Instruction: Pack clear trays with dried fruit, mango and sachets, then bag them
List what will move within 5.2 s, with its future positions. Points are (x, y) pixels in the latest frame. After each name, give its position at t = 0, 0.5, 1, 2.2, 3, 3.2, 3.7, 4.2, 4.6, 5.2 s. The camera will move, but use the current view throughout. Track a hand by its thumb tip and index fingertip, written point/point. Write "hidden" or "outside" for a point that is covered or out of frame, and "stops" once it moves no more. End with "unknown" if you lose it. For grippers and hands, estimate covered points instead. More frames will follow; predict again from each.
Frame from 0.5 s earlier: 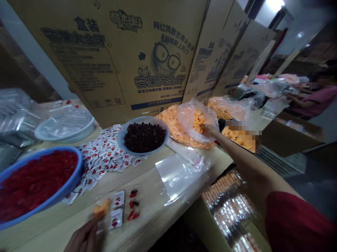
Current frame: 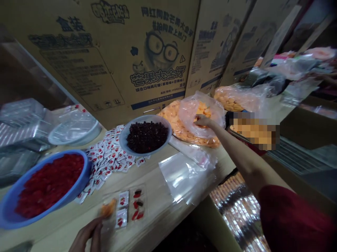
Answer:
orange mango piece: (108, 208) (108, 208) (100, 222) (80, 242) hidden hidden hidden hidden hidden hidden
orange mango piece: hidden (209, 114) (77, 237) outside stops
right hand: (193, 124)/(195, 120) (207, 114)/(216, 116) (110, 211)/(119, 203) (109, 218)/(106, 219) (133, 226)/(124, 203) (136, 227)/(126, 204) (144, 228)/(131, 208) (144, 231)/(136, 210) outside/(112, 244) outside

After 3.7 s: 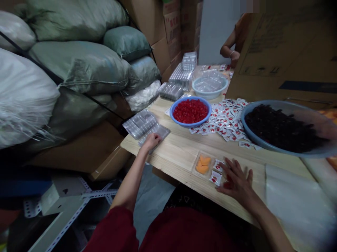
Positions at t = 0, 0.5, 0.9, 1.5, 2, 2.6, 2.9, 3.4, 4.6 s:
clear plastic tray lid: (157, 137) (157, 137) (155, 136) (190, 142) (188, 147) (187, 154) (187, 155) (189, 154) (174, 135)
left hand: (161, 139)/(159, 143) (158, 142)/(158, 144) (153, 139)/(155, 140) (192, 154)/(192, 155) (195, 161)/(193, 161) (195, 166)/(196, 170) (196, 168)/(196, 170) (197, 169)/(198, 172) (163, 143)/(164, 144)
right hand: (220, 184)/(220, 164) (228, 188)/(228, 170) (219, 186)/(218, 171) (194, 147)/(184, 144) (196, 151)/(185, 147) (200, 154)/(187, 150) (200, 155)/(188, 151) (202, 156)/(188, 151) (173, 140)/(172, 136)

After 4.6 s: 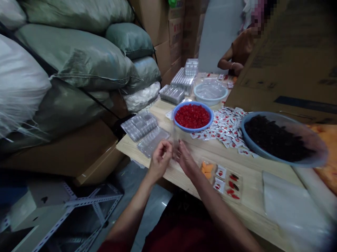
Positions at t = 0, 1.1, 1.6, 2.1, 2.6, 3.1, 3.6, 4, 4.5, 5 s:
clear plastic compartment tray: (221, 179) (221, 171) (229, 195) (213, 171) (214, 171) (255, 193) (264, 207) (269, 212) (270, 215) (295, 215)
clear plastic tray lid: (182, 140) (223, 171) (233, 196) (217, 171) (218, 171) (261, 194) (271, 208) (275, 213) (277, 217) (304, 219)
clear plastic packaging bag: (292, 206) (292, 206) (292, 206) (294, 205) (296, 205) (301, 206) (300, 205) (304, 207) (306, 210) (314, 218)
left hand: (171, 148)/(171, 150) (207, 160)/(205, 159) (221, 191)/(219, 184) (211, 177)/(205, 170) (212, 176)/(209, 169) (250, 194)/(243, 188) (263, 210)/(252, 199) (267, 212)/(258, 205) (269, 213)/(260, 210) (292, 222)/(283, 217)
right hand: (179, 145)/(176, 140) (241, 178)/(250, 168) (259, 204)/(252, 189) (298, 229)/(288, 228) (284, 219)/(294, 229) (293, 218)/(296, 225) (304, 217)/(302, 220) (301, 217)/(298, 216) (297, 223)/(290, 215) (315, 241)/(302, 232)

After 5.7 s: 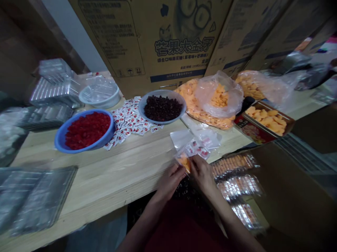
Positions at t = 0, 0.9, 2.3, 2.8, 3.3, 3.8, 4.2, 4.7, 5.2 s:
clear plastic compartment tray: (191, 153) (197, 161) hidden hidden hidden hidden hidden hidden hidden
clear plastic tray lid: (191, 153) (197, 161) hidden hidden hidden hidden hidden hidden hidden
clear plastic packaging bag: (192, 150) (197, 159) hidden hidden hidden hidden hidden hidden hidden
clear plastic compartment tray: hidden hidden hidden outside outside (100, 176) (143, 164) (146, 159) (146, 159)
left hand: (187, 167)/(190, 162) (199, 173)/(190, 157) (106, 168)/(109, 165) (3, 196)/outside outside (77, 193)/(88, 188) (83, 166)/(88, 170) (87, 134)/(87, 135) (144, 147)/(146, 145)
right hand: (191, 161)/(188, 163) (207, 181)/(199, 162) unknown

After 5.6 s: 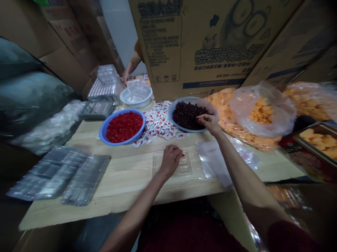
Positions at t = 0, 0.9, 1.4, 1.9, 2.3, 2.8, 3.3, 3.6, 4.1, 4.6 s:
dark dried fruit piece: (198, 119) (181, 156) stops
red dried fruit piece: hidden hidden hidden (128, 132) (182, 163) stops
dark dried fruit piece: hidden hidden hidden (197, 133) (186, 163) (183, 163) (180, 164) stops
left hand: (183, 152)/(184, 153) (131, 135)/(130, 133) (127, 135)/(126, 134) (132, 133)/(131, 130) (183, 164)/(185, 165) (181, 165)/(184, 163) (129, 136)/(130, 134) (129, 137)/(130, 137) (128, 132)/(129, 131) (130, 134)/(131, 133)
right hand: (198, 119)/(196, 119) (186, 149)/(183, 149) (195, 125)/(192, 123) (196, 134)/(196, 133) (187, 162)/(186, 165) (189, 165)/(185, 165) (192, 154)/(189, 153) (177, 142)/(173, 142) (174, 142)/(171, 140) (183, 150)/(179, 148)

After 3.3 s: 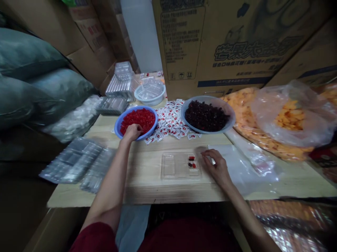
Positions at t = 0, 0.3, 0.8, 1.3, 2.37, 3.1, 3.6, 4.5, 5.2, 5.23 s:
red dried fruit pieces: hidden hidden hidden (142, 129) (194, 172) (194, 172) (194, 172) (194, 172) hidden hidden
small white and red sachet: hidden hidden hidden hidden hidden hidden hidden (173, 144) (181, 157) (180, 158)
small white and red sachet: hidden hidden hidden hidden hidden hidden hidden (187, 158) (180, 170) (179, 171)
left hand: (142, 132)/(142, 131) (141, 133)/(142, 133) (141, 128)/(142, 127) (142, 130)/(144, 129) (196, 174)/(197, 176) (177, 171)/(180, 167) (171, 148)/(173, 144) (172, 143)/(174, 142) (181, 154)/(184, 153) (181, 154)/(184, 153)
right hand: (205, 157)/(201, 155) (189, 142)/(185, 142) (186, 142)/(182, 140) (195, 152)/(191, 148) (201, 178)/(194, 176) (277, 106)/(275, 113) (278, 116)/(271, 114) (191, 158)/(185, 157) (183, 178)/(178, 179) (183, 178)/(178, 179)

